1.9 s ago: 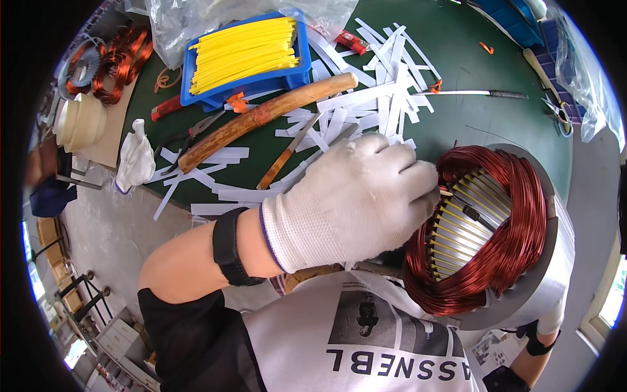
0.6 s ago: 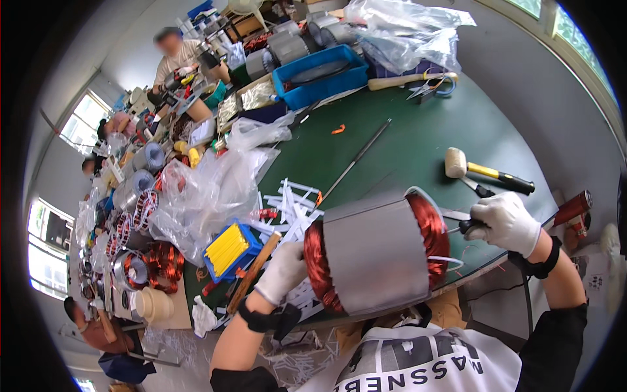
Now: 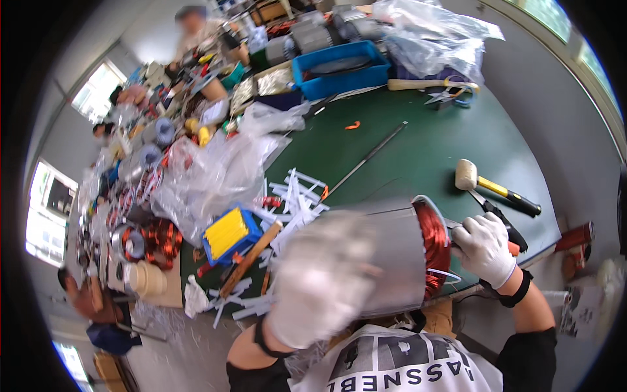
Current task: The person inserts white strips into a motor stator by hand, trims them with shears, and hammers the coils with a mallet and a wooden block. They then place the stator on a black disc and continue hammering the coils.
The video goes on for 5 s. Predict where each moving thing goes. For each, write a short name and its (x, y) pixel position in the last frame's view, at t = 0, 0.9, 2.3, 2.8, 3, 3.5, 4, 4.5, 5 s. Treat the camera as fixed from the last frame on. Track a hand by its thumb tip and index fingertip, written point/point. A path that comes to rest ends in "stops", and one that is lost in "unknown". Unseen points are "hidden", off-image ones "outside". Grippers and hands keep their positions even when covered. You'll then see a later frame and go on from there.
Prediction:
steel motor stator with copper coils: (392, 257) (401, 246) (267, 266) (289, 258) (293, 256) (290, 263) (289, 262) (309, 255) (307, 258)
flat grey metal blade tool: (273, 279) (273, 279) (265, 258) (307, 261) (308, 260) (316, 254) (316, 253) (315, 252) (326, 251)
yellow slot wedge strip: hidden (313, 257) (322, 252) (322, 252) (322, 252) (323, 252) (321, 252) (320, 250) (336, 247)
left hand: (356, 263)/(357, 228) (304, 257)/(304, 250) (278, 279)/(271, 271) (302, 280)/(300, 264) (301, 278)/(300, 264) (306, 267)/(311, 254) (307, 272)/(308, 261) (305, 267)/(308, 255) (314, 262)/(318, 252)
right hand: (452, 253)/(463, 242) (509, 218)/(512, 208) (411, 288)/(402, 214) (418, 286)/(400, 222) (414, 288)/(402, 222) (415, 278)/(400, 217) (418, 277)/(398, 218) (416, 288)/(396, 226) (422, 280)/(401, 221)

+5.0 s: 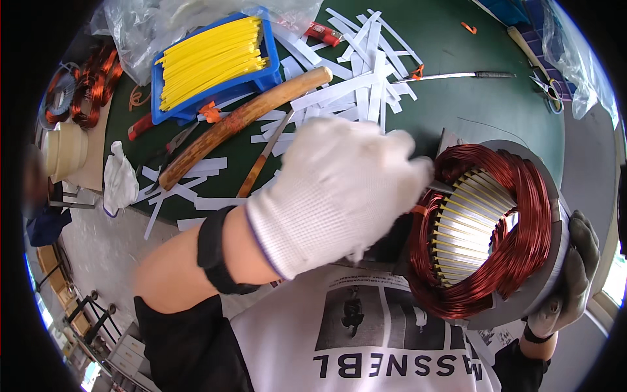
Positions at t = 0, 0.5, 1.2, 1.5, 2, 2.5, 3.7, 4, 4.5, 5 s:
steel motor stator with copper coils: (487, 233) (506, 239) (389, 179) (374, 186) (380, 190) (407, 191) (502, 237) (491, 231) stops
flat grey metal blade tool: (438, 186) (552, 389) (480, 204) (476, 209) (468, 209) (514, 218) (431, 150) (430, 191) hidden hidden
left hand: (389, 182)/(405, 168) (512, 366)/(508, 350) (376, 161)/(387, 121) (374, 152)/(384, 116) (382, 156)/(395, 125) (407, 156)/(421, 130) (367, 169)/(417, 125) (390, 202)/(403, 176) (388, 223)/(411, 188) (388, 196)/(394, 186)
right hand: (546, 316)/(570, 249) (528, 369)/(584, 304) (495, 224)/(498, 226) (494, 231)/(500, 230) (486, 230)/(494, 228) (513, 230)/(518, 225) (563, 307)/(575, 211) (556, 297)/(572, 217) (556, 306)/(574, 228) (555, 310)/(577, 228)

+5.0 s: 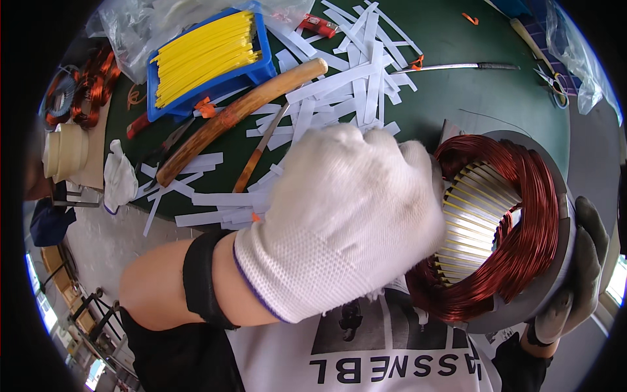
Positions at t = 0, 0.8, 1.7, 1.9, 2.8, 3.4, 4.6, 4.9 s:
steel motor stator with copper coils: (495, 230) (501, 247) (457, 202) (434, 191) (478, 210) (493, 194) (492, 182) (492, 182)
white mallet with yellow and black handle: (543, 192) (543, 192) (543, 192) (543, 192) (543, 192) hidden (546, 158) (560, 260)
grey metal stator stand: (451, 131) (451, 131) (451, 131) (451, 131) (451, 131) (451, 131) (439, 247) (451, 251)
small orange tie: hidden (420, 204) hidden hidden hidden hidden (293, 167) (293, 167)
left hand: (382, 190)/(388, 179) (385, 211)/(393, 195) (355, 158)/(365, 111) (313, 147)/(314, 105) (382, 198)/(394, 181) (427, 131)/(420, 130) (409, 250)/(411, 231) (413, 251)/(415, 232)
right hand: (559, 309)/(583, 222) (562, 290)/(575, 217) (459, 281)/(529, 277) (483, 299)/(514, 258) (490, 211)/(495, 189) (498, 197)/(516, 176) (548, 192)/(549, 191) (543, 269)/(550, 247)

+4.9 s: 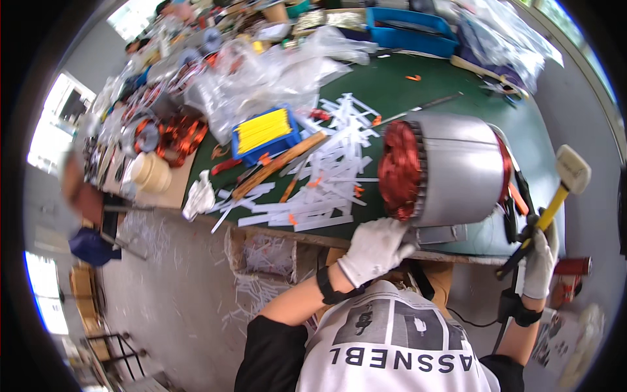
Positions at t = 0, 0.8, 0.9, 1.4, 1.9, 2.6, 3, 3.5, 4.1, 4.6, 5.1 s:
steel motor stator with copper coils: (446, 171) (372, 162) (369, 162) (364, 158) (377, 157) (447, 168) (455, 167) (428, 170) (444, 168) (465, 168) (465, 168)
white mallet with yellow and black handle: (552, 208) (496, 199) (514, 196) (505, 215) (508, 210) (328, 209) (355, 197) (299, 204) (519, 235) (533, 193) (525, 254)
wooden stick: (278, 163) (278, 163) (278, 163) (278, 163) (278, 163) (278, 163) (278, 163) (278, 163) (278, 163) (293, 156) (384, 230)
grey metal stator stand: (436, 234) (435, 231) (435, 231) (435, 231) (435, 231) (435, 231) (435, 231) (435, 231) (443, 233) (403, 163) (403, 163)
left hand: (408, 244)/(403, 226) (343, 187)/(347, 171) (345, 187)/(349, 172) (357, 185)/(359, 168) (367, 159)/(362, 145) (341, 195)/(346, 196) (362, 190)/(363, 192) (306, 191)/(314, 186) (423, 247)/(414, 233) (283, 182)/(282, 168) (345, 266)/(340, 251)
right hand: (540, 226)/(540, 207) (493, 211)/(490, 196) (499, 209)/(490, 193) (495, 227)/(485, 211) (500, 230)/(499, 209) (503, 170)/(495, 155) (496, 173)/(490, 158) (534, 197)/(534, 179) (474, 277)/(477, 258) (488, 234)/(490, 222) (515, 284)/(497, 276)

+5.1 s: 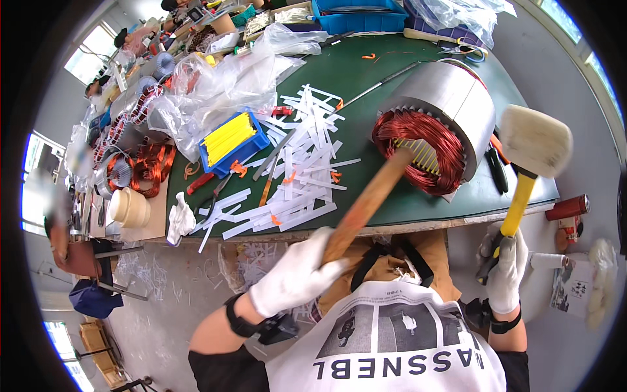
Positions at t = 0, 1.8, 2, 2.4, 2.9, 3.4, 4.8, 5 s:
white mallet with yellow and black handle: (519, 199) (604, 133) (465, 212) (584, 228) (520, 228) (438, 214) (519, 234) (517, 233)
wooden stick: (364, 209) (372, 225) (381, 232) (396, 226) (376, 210) (351, 192) (474, 183) (479, 184)
left hand: (335, 256)/(327, 242) (373, 248)/(378, 273) (381, 249)/(382, 273) (388, 252)/(392, 279) (365, 234)/(363, 253) (339, 225)/(334, 243) (377, 158)/(377, 149) (378, 164)/(377, 156)
right hand: (517, 233)/(496, 230) (581, 208)/(576, 202) (498, 246)/(502, 236) (530, 247)/(529, 242) (479, 247)/(484, 249) (451, 245)/(459, 235) (479, 256)/(476, 238) (481, 252)/(478, 237)

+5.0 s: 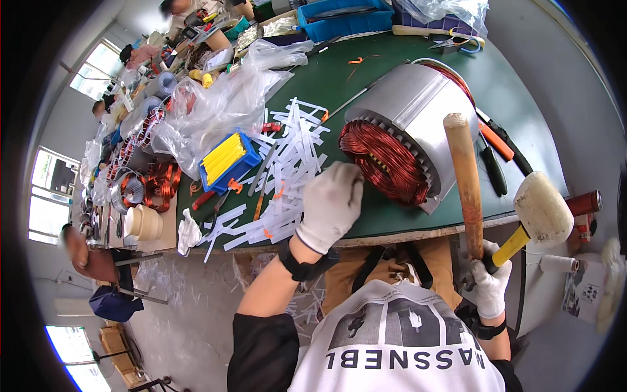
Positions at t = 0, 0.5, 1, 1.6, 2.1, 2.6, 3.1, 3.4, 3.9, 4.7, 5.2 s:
steel motor stator with copper coils: (408, 134) (408, 134) (401, 130) (355, 114) stops
white mallet with yellow and black handle: (514, 242) (526, 237) (543, 230) (508, 194) (596, 174) (445, 198) (468, 174) (478, 173) (482, 152) (482, 167) (484, 149)
wooden stick: (468, 191) (491, 191) (508, 180) (434, 181) (423, 194) (416, 216) (415, 209) (432, 193) (438, 184) (458, 187) (455, 174)
grey metal stator stand: (432, 203) (432, 203) (441, 186) (336, 182) stops
left hand: (359, 176)/(358, 170) (344, 210)/(347, 203) (402, 216)/(412, 194) (478, 243)/(479, 231) (468, 237)/(466, 233) (453, 260)/(450, 254) (462, 255)/(457, 253) (474, 240)/(470, 237) (485, 228)/(482, 224) (493, 215)/(489, 213) (487, 219)/(484, 214)
right hand: (474, 262)/(472, 246) (486, 258)/(484, 244) (499, 258)/(495, 245) (499, 244)/(483, 249) (582, 167)/(580, 155) (497, 215)/(498, 209) (503, 198)/(507, 195) (508, 181)/(512, 181) (512, 168)/(519, 164) (512, 169)/(517, 165) (518, 153)/(524, 149)

